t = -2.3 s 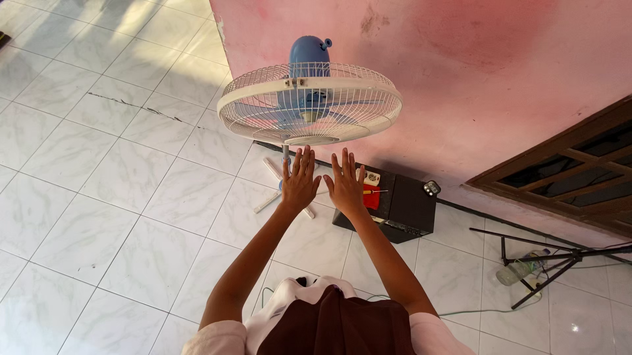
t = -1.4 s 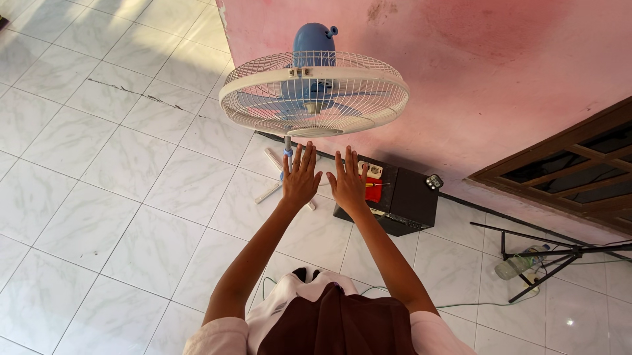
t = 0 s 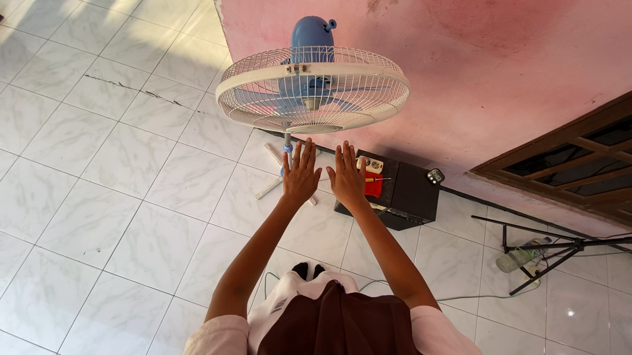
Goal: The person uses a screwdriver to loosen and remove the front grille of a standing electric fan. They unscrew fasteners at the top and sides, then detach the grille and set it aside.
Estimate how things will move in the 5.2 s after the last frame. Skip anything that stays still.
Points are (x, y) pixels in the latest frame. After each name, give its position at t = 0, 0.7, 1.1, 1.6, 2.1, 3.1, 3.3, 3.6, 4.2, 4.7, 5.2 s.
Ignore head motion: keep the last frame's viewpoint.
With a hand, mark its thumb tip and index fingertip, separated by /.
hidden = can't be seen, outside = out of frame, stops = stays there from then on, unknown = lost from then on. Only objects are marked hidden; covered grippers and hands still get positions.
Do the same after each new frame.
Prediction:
black power plug: hidden hidden (366, 152) (366, 152) (366, 152) (371, 161) (372, 163) (373, 165) (375, 147) (379, 154) (382, 145)
right hand: (327, 166)/(338, 145) (332, 169)/(346, 149) (373, 180)/(386, 162) (398, 182)/(405, 162) (404, 166)/(407, 149) (381, 174)/(381, 157) (381, 175)/(381, 155) (381, 173)/(379, 155) (382, 175)/(380, 156) (382, 177)/(381, 156) (383, 172)/(386, 155)

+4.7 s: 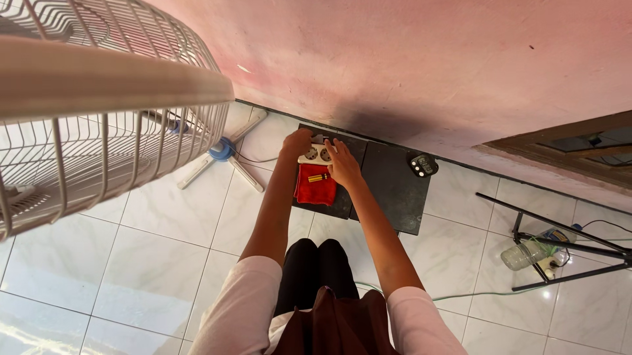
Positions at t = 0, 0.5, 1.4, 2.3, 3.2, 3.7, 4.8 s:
yellow and black screwdriver: (319, 177) (319, 177) (323, 161) (187, 204) outside outside outside
white and blue standing fan: (79, 94) (79, 94) (79, 94) (79, 94) outside outside outside
left hand: (311, 137)/(314, 130) (307, 159)/(317, 133) (318, 157)/(324, 130) (120, 189)/(92, 184) outside outside outside
right hand: (328, 164)/(324, 136) (326, 160)/(329, 137) (328, 159)/(327, 150) (253, 173)/(269, 148) (141, 127)/(147, 96) (113, 130)/(108, 98) (77, 120)/(80, 77)

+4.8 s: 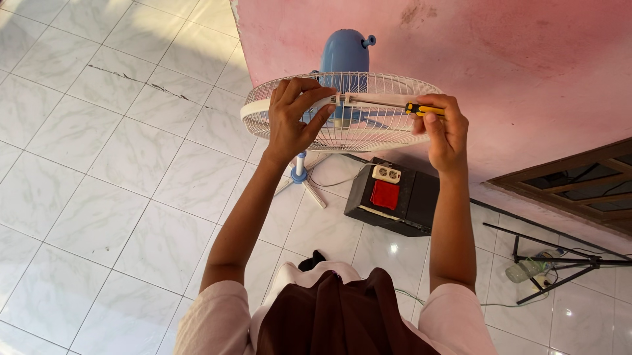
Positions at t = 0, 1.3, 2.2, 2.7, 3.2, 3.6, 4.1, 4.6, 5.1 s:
yellow and black screwdriver: (406, 107) (401, 110) (474, 95) (482, 110) (488, 119) (499, 161) (491, 203) (504, 167) (404, 156)
white and blue standing fan: (344, 110) (341, 110) (341, 103) (345, 109) (348, 109) (358, 125) (366, 133) (369, 126) (371, 126)
left hand: (335, 107)/(332, 92) (333, 102)/(329, 89) (333, 97)/(321, 82) (331, 95)/(319, 82) (329, 95)/(319, 81) (329, 101)/(320, 85) (334, 103)/(329, 87) (331, 101)/(323, 85) (347, 108)/(339, 86)
right hand: (431, 112)/(422, 103) (409, 116)/(418, 106) (460, 103)/(457, 97) (466, 114)/(461, 112) (471, 125)/(466, 122) (476, 157)/(477, 151) (473, 195)/(468, 190) (485, 164)/(488, 154) (411, 167)/(419, 155)

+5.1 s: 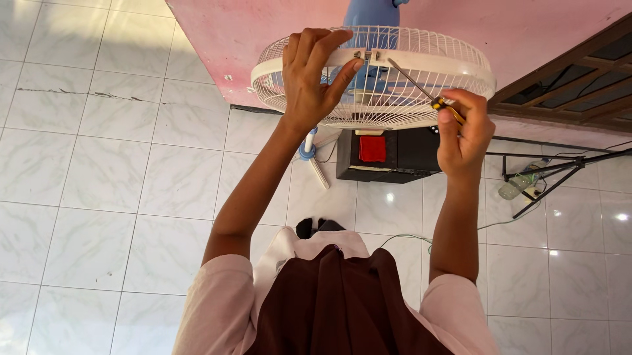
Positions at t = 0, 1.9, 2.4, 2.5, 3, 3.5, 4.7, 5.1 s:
yellow and black screwdriver: (433, 100) outside (512, 9) (517, 12) (458, 45) (427, 59) (429, 75) (427, 72)
white and blue standing fan: (372, 77) (355, 25) (359, 28) (364, 28) (360, 52) (364, 71) (363, 77) (363, 78)
right hand: (446, 109)/(446, 94) (505, 10)/(494, 2) (504, 25)/(497, 12) (506, 30)/(500, 18) (455, 50)/(464, 31) (437, 68)/(442, 53) (442, 84)/(443, 72) (439, 70)/(440, 67)

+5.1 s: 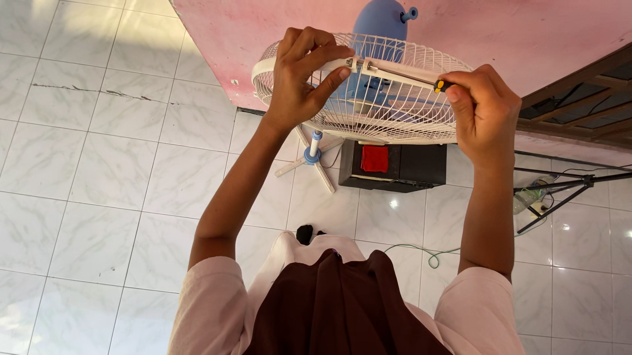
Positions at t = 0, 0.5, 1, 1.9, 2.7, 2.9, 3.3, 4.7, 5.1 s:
yellow and black screwdriver: (433, 85) (435, 88) (433, 93) (433, 94) (428, 102) (427, 104) (436, 100) (436, 88) (433, 85)
left hand: (351, 72)/(348, 53) (353, 75)/(350, 56) (354, 76)/(350, 61) (352, 79)/(349, 63) (350, 86)/(345, 70) (350, 87)/(345, 71) (352, 86)/(344, 76) (364, 129)/(355, 59) (365, 131)/(353, 59)
right hand: (446, 84)/(447, 80) (437, 97)/(449, 85) (439, 94)/(444, 93) (432, 102)/(445, 93) (427, 107)/(445, 100) (418, 117)/(440, 101) (446, 92)/(451, 97) (442, 94)/(460, 81) (443, 88)/(451, 77)

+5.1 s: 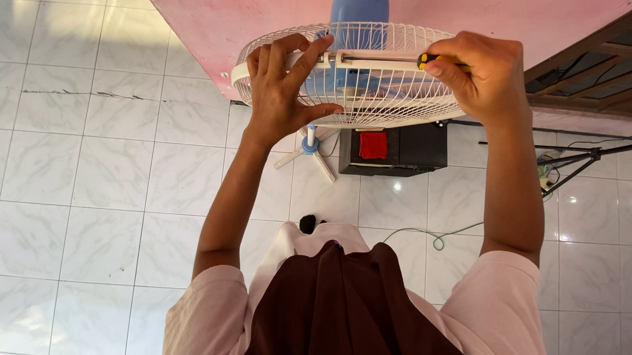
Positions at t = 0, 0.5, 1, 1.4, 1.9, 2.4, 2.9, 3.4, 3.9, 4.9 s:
yellow and black screwdriver: (415, 61) (419, 59) (417, 61) (418, 66) (420, 71) (416, 72) (415, 75) (421, 72) (412, 71) (411, 72)
white and blue standing fan: (353, 76) (350, 74) (347, 77) (353, 74) (354, 76) (358, 72) (358, 75) (360, 78) (361, 77) (366, 80)
left hand: (348, 116)/(326, 40) (348, 114)/(314, 52) (347, 116)/(314, 55) (348, 113)/(317, 56) (350, 115)/(318, 54) (352, 111)/(321, 51) stops
right hand: (425, 63)/(433, 51) (424, 72)/(450, 51) (432, 63)/(448, 54) (433, 66)/(447, 63) (436, 79)/(453, 62) (431, 83)/(449, 69) (428, 75)/(434, 71) (433, 80)/(454, 65) (432, 70)/(435, 66) (442, 65)/(446, 64)

